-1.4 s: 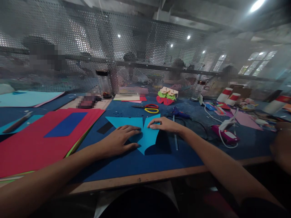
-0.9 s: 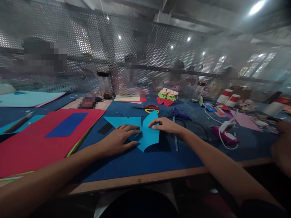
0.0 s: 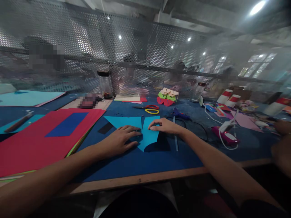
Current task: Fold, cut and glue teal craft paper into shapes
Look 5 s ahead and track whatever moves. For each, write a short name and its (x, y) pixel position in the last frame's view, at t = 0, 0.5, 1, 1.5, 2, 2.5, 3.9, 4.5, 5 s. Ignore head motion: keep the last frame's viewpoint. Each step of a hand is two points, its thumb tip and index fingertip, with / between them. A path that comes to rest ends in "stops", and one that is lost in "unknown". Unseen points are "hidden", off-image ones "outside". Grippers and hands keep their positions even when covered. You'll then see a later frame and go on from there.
right hand: (151, 129)/(149, 130) (153, 131)/(149, 133) (152, 134)/(148, 133) stops

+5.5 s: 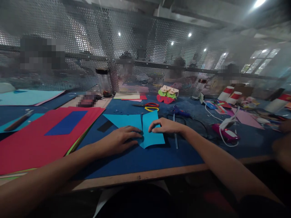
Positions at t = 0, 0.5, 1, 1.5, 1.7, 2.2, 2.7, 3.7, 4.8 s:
left hand: (137, 142)/(143, 138) (137, 142)/(143, 138) (135, 140)/(141, 138) (137, 145)/(144, 140) (137, 145)/(144, 140) (136, 142)/(142, 139) (134, 137)/(140, 136) (137, 146)/(144, 141) (137, 148)/(145, 144)
right hand: (152, 132)/(148, 133) (153, 132)/(149, 133) (151, 129)/(148, 128) (153, 132)/(149, 133) (153, 133)/(149, 133) (151, 131)/(148, 129) (152, 132)/(147, 130) (154, 135)/(149, 134) (155, 138)/(150, 136)

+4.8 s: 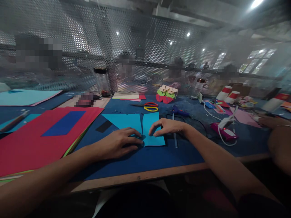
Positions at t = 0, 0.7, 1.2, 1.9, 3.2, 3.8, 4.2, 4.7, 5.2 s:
folded teal paper triangle: (128, 123) (128, 123) (128, 123) (128, 123) (119, 117) (130, 131) (124, 120) (123, 121) (126, 120)
teal paper strip: (152, 130) (152, 130) (153, 130) (153, 130) (142, 125) (140, 115) (132, 81) (121, 97) (125, 98)
left hand: (137, 147)/(145, 144) (135, 150)/(144, 146) (136, 152)/(145, 147) (135, 153)/(145, 147) (134, 128)/(135, 118) (127, 117)/(128, 113) (131, 131)/(137, 124) (134, 140)/(142, 137) (130, 132)/(135, 130)
right hand: (155, 137)/(150, 135) (154, 136)/(150, 135) (157, 141)/(151, 139) (158, 141)/(151, 137) (143, 129)/(140, 128) (151, 103)/(148, 103) (138, 77)/(139, 79) (129, 101)/(130, 97) (130, 107)/(130, 105)

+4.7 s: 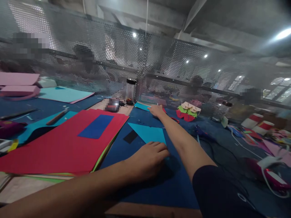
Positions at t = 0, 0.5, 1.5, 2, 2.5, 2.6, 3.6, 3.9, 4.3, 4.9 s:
folded teal paper triangle: (151, 135) (154, 135) (161, 140) (164, 140) (168, 134) (168, 129) (169, 118) (170, 121) (171, 129) (168, 153)
teal paper strip: (143, 107) (153, 110) stops
left hand: (163, 160)/(172, 158) (157, 149)/(161, 147) (148, 142)/(156, 139) (144, 142)/(155, 139) (152, 128)/(154, 127) (152, 125)/(153, 124) (154, 121)/(151, 120) (151, 123)/(149, 122) (151, 132)/(157, 130) (159, 155)/(157, 151)
right hand: (150, 112)/(151, 108) (154, 120)/(154, 117) (162, 147)/(159, 144) (165, 142)/(164, 142) (175, 131)/(170, 130) (174, 134)/(170, 127) (178, 127)/(175, 129) (178, 127)/(175, 129) (181, 122)/(176, 122) (172, 123)/(172, 120)

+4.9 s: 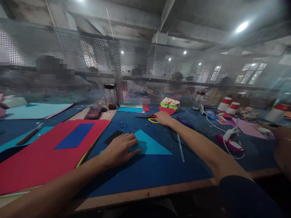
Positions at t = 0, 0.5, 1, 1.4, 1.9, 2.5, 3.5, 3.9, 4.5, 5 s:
folded teal paper triangle: (143, 145) (143, 144) (144, 149) (144, 149) (144, 149) (144, 149) (144, 149) (143, 144) (137, 143) (137, 143)
red and yellow handled scissors: (151, 118) (153, 118) (149, 128) (146, 130) (146, 130) (145, 126) (165, 121) (172, 115) (166, 123) (166, 126)
left hand: (140, 150)/(138, 147) (138, 143)/(139, 143) (150, 128)/(148, 134) (147, 128)/(145, 134) (147, 129)/(143, 137) (144, 126)/(142, 134) (147, 140)/(147, 128) (134, 147)/(132, 136) (162, 133)/(162, 139) (161, 134)/(158, 142)
right hand: (155, 119)/(155, 116) (157, 120)/(157, 116) (152, 132)/(152, 125) (152, 129)/(150, 127) (153, 129)/(151, 126) (156, 125)/(155, 125) (160, 116)/(157, 120) (166, 112)/(162, 115) (159, 119)/(153, 125) (162, 117)/(154, 125)

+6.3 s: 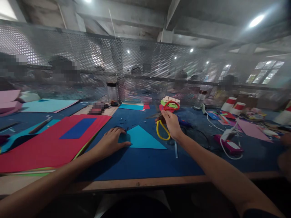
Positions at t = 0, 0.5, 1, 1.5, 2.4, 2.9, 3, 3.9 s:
folded teal paper triangle: (138, 139) (139, 139) (134, 136) (129, 134) (131, 130) (131, 132) (128, 128) (128, 129)
red and yellow handled scissors: (163, 119) (163, 119) (163, 119) (161, 120) (159, 122) (160, 125) (162, 127) (162, 131)
left hand: (130, 143)/(126, 134) (129, 142)/(128, 131) (123, 134)/(123, 122) (119, 131)/(120, 122) (120, 130)/(118, 128) (119, 129)/(117, 127) (119, 128)/(118, 123) (117, 128)/(117, 124)
right hand: (161, 109)/(161, 116) (161, 110)/(161, 117) (160, 110)/(160, 118) (158, 112)/(158, 119) (156, 114)/(156, 121) (154, 121)/(158, 128) (154, 125)/(160, 131) (156, 129)/(163, 134)

